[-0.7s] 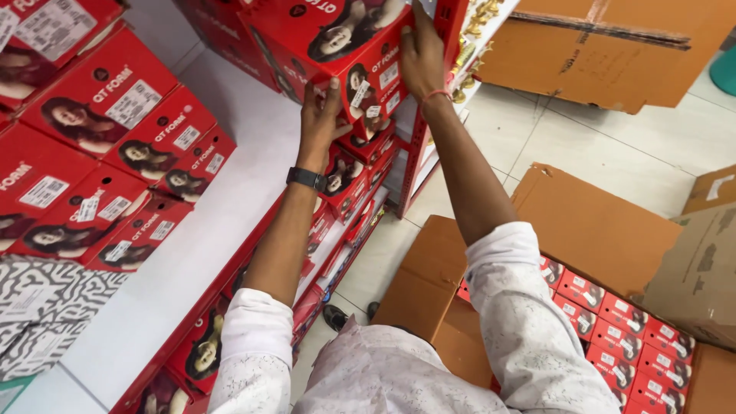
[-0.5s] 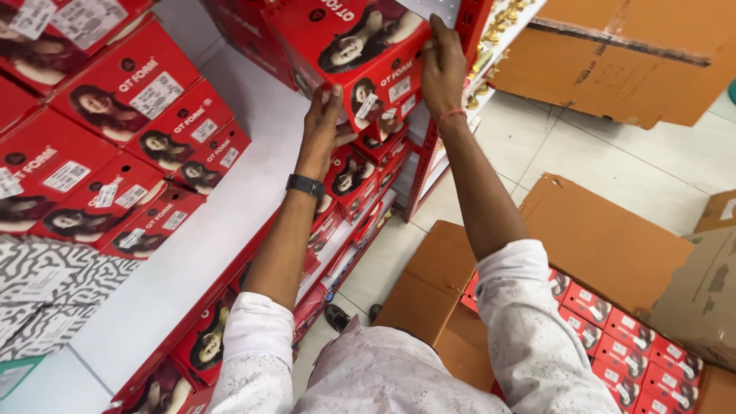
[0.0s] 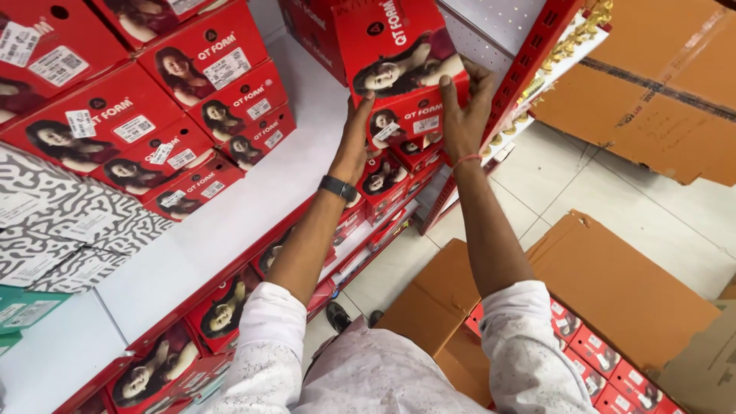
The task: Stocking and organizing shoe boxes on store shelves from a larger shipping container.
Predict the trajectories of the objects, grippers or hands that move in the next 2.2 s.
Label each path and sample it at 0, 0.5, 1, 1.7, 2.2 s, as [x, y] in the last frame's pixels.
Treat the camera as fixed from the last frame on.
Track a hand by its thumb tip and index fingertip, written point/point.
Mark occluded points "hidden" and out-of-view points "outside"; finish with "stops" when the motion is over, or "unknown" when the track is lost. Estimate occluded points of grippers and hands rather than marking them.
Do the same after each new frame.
red QT Form shoe box: [398, 63] [343, 113] [318, 174] [315, 168] [345, 156]
left hand: [369, 97]/[358, 90] [309, 163]/[316, 156] [280, 215]/[285, 204] [285, 209]/[285, 213] [319, 204]/[302, 182]
right hand: [443, 77]/[463, 70] [387, 147]/[404, 130] [361, 197]/[376, 177] [367, 175]/[371, 151] [402, 173]/[405, 152]

